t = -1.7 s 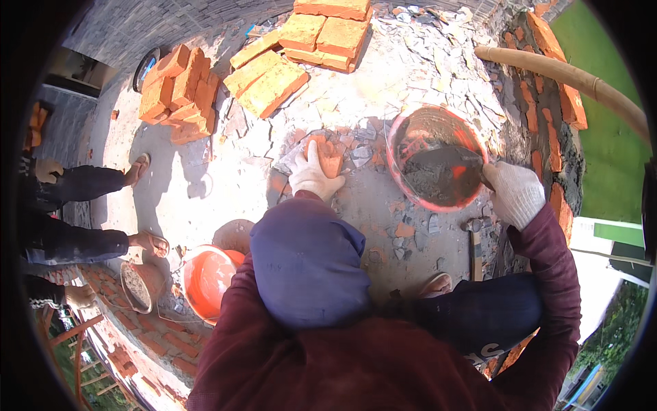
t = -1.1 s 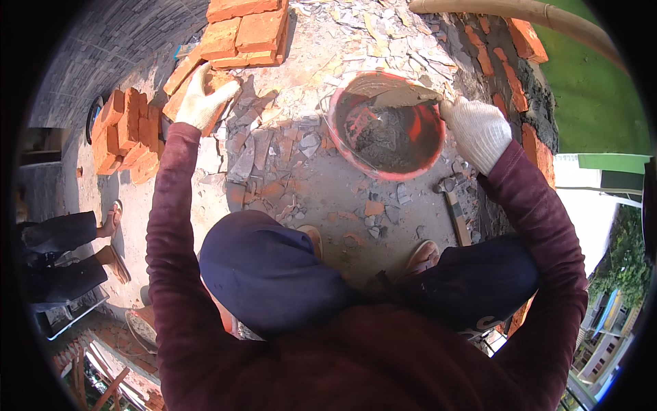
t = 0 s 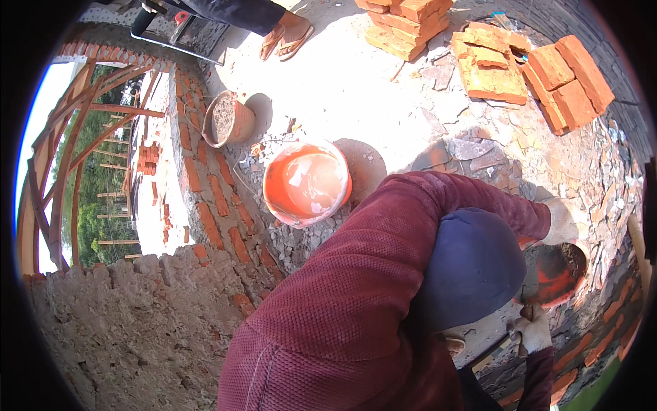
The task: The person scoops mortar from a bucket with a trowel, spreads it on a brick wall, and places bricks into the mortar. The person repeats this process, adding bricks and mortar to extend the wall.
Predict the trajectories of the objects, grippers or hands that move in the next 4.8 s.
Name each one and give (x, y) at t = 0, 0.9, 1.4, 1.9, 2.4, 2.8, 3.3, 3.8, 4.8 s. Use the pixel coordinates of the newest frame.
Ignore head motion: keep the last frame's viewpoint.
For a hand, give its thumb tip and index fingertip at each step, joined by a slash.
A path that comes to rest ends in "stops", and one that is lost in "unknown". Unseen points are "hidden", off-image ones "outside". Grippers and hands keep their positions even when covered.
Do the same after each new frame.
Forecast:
steel trowel with wooden handle: (531, 291) (573, 267) (557, 265) (568, 283) (548, 289) (583, 270) (540, 290) (552, 289) (543, 299)
red plastic mortar bucket: (549, 273) (552, 260) (557, 259) (559, 267) (556, 269) (557, 269) (553, 271) (553, 289) (559, 272)
left hand: (567, 244)/(570, 236) (567, 209)/(567, 203) (583, 217)/(583, 213) (594, 243)/(593, 232) (573, 228)/(580, 224) (574, 228)/(576, 224) (565, 228)/(577, 225) (574, 258)/(583, 256) (561, 214)/(572, 208)
right hand: (518, 323)/(524, 313) (554, 312)/(560, 307) (545, 313)/(563, 293) (556, 323)/(572, 298) (538, 317)/(538, 318) (568, 316)/(576, 314) (541, 318)/(538, 322) (548, 325)/(550, 321) (519, 340)/(523, 332)

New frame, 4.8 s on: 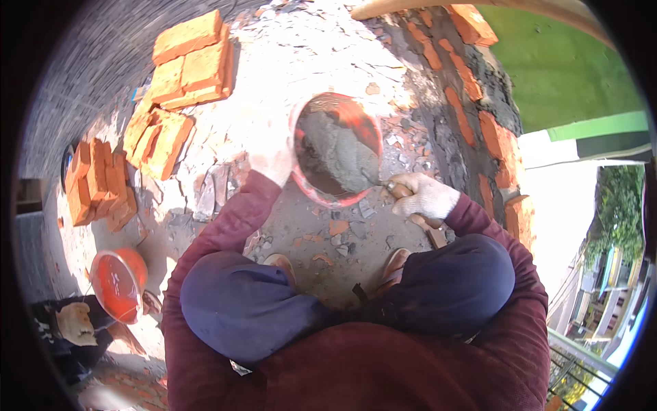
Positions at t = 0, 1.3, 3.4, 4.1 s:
steel trowel with wooden handle: (361, 173) (526, 140) (367, 138) (346, 180)
red plastic mortar bucket: (336, 149) (294, 155) (347, 150) (338, 166)
left hand: (282, 130)/(281, 113) (236, 130)/(244, 131) (330, 93)/(341, 81) (310, 124)/(316, 111)
right hand: (397, 213)/(392, 204) (540, 164)/(539, 180) (415, 169)/(402, 145) (380, 207)/(373, 200)

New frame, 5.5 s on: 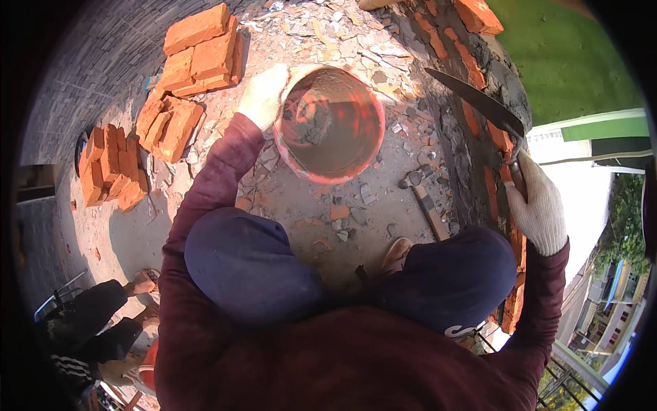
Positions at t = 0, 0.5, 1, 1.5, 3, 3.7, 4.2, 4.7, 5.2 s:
steel trowel with wooden handle: (498, 115) (360, 136) (344, 130) (367, 147) (373, 27) (319, 67) (345, 33) (394, 72) (298, 130)
red plastic mortar bucket: (328, 124) (334, 129) (338, 129) (347, 146) hidden hidden hidden hidden hidden
pale cement-stained bucket with wire handle: hidden hidden hidden (193, 372) (193, 372) (219, 344) (227, 154) (320, 99) (288, 119)
left hand: (286, 79)/(288, 79) (300, 82)/(300, 76) (309, 87)/(311, 82) (341, 109)/(342, 107) (198, 403)/(206, 401) (184, 365)/(208, 376) (122, 202)/(150, 211) (250, 67)/(258, 76) (252, 103)/(252, 97)
right hand: (514, 182)/(516, 147) (401, 158)/(390, 131) (392, 153)/(381, 133) (399, 177)/(390, 160) (383, 41)/(374, 4) (350, 106)/(337, 89) (359, 91)/(359, 79) (418, 130)/(425, 118) (336, 151)/(350, 154)

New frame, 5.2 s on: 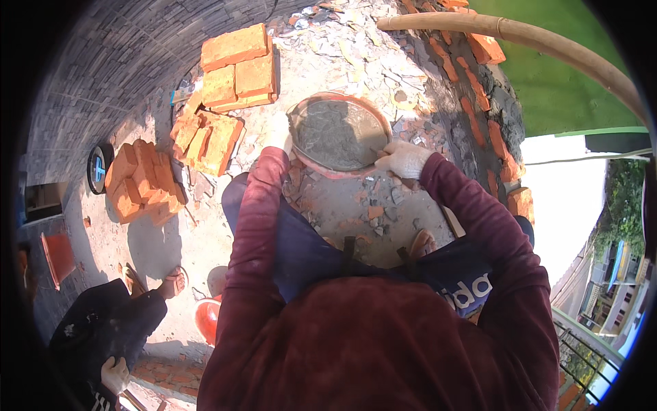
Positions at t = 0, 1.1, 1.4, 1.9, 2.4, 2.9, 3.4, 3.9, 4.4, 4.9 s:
steel trowel with wooden handle: (361, 150) (378, 165) (388, 164) (497, 166) (542, 202) (531, 210) (526, 211) (531, 179) (526, 142) (529, 122)
pale cement-stained bucket with wire handle: (339, 134) (365, 141) (368, 141) (354, 136) (350, 137) hidden hidden hidden (354, 134) (354, 134)
left hand: (305, 117)/(302, 111) (329, 124)/(332, 131) (304, 114)/(319, 125) (291, 115)/(296, 130) (277, 112)/(288, 123) unknown
right hand: (392, 170)/(401, 172) (391, 192)/(395, 192) (393, 198)/(404, 201) (501, 211)/(502, 205) (533, 235)/(538, 228) (526, 239)/(524, 235) (529, 223)/(519, 223) (529, 195)/(521, 203) (531, 153)/(524, 158) (536, 127)/(530, 132)

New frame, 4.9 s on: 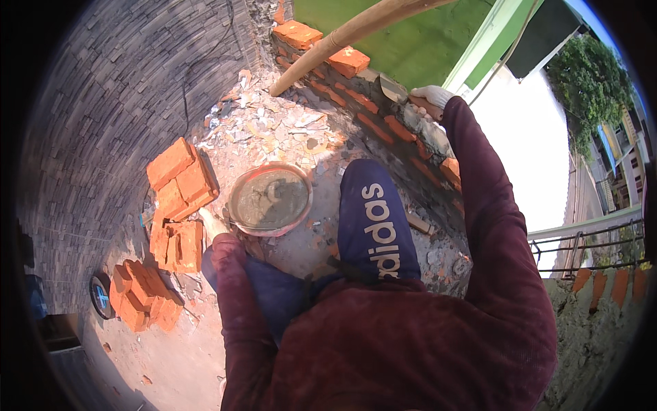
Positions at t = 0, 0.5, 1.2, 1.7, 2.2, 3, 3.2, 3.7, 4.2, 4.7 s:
steel trowel with wooden handle: (402, 95) (406, 103) (444, 142) (441, 140) (442, 141) (416, 115) (445, 136) (389, 113) (296, 197) (310, 191)
whole orange brick: (169, 163) (169, 163) (169, 163) (169, 163) (169, 163) (169, 163) (169, 163) (169, 163) (177, 161) (202, 116)
left hand: (201, 208)/(212, 201) (207, 207)/(218, 206) (205, 209)/(221, 201) (206, 206)/(223, 202) (192, 213)/(203, 208) (200, 217)/(202, 213) (199, 210)/(204, 208) (112, 252)/(108, 245) (183, 181)/(175, 140) (202, 104)/(199, 92)
right hand: (411, 93)/(409, 102) (417, 105)/(425, 117) (453, 141)/(462, 158) (458, 147)/(460, 159) (456, 152)/(456, 163) (427, 113)/(434, 112) (470, 137)/(472, 137) (444, 121)/(416, 106) (336, 188)/(324, 173) (303, 122)/(300, 87)

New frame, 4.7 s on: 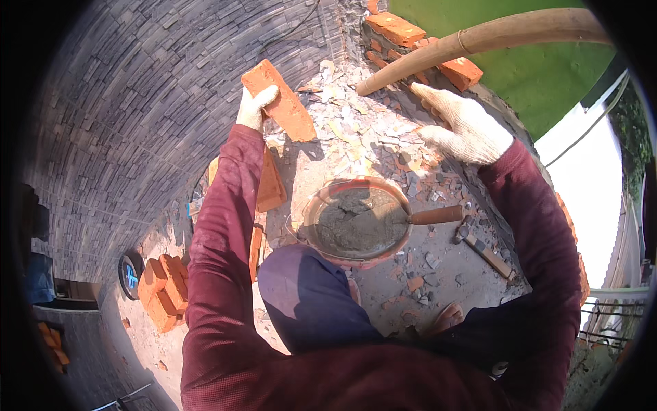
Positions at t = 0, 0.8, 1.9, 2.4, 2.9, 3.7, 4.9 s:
steel trowel with wooden handle: (409, 219) (409, 219) (409, 219) (409, 219) (409, 219) (409, 219) (531, 92)
whole orange brick: (279, 101) (517, 118) (499, 112) (501, 113) (509, 118) stops
left hand: (281, 85)/(275, 70) (376, 94)/(376, 96) (445, 130)/(441, 118) (486, 110)/(483, 88) (487, 108)/(483, 86) (484, 106)/(491, 91) (488, 134)/(505, 114)
right hand: (431, 137)/(427, 87) (520, 130)/(521, 94) (500, 126)/(500, 95) (498, 128)/(502, 99) (523, 149)/(533, 122) (522, 146)/(527, 122) (544, 135)/(546, 121)

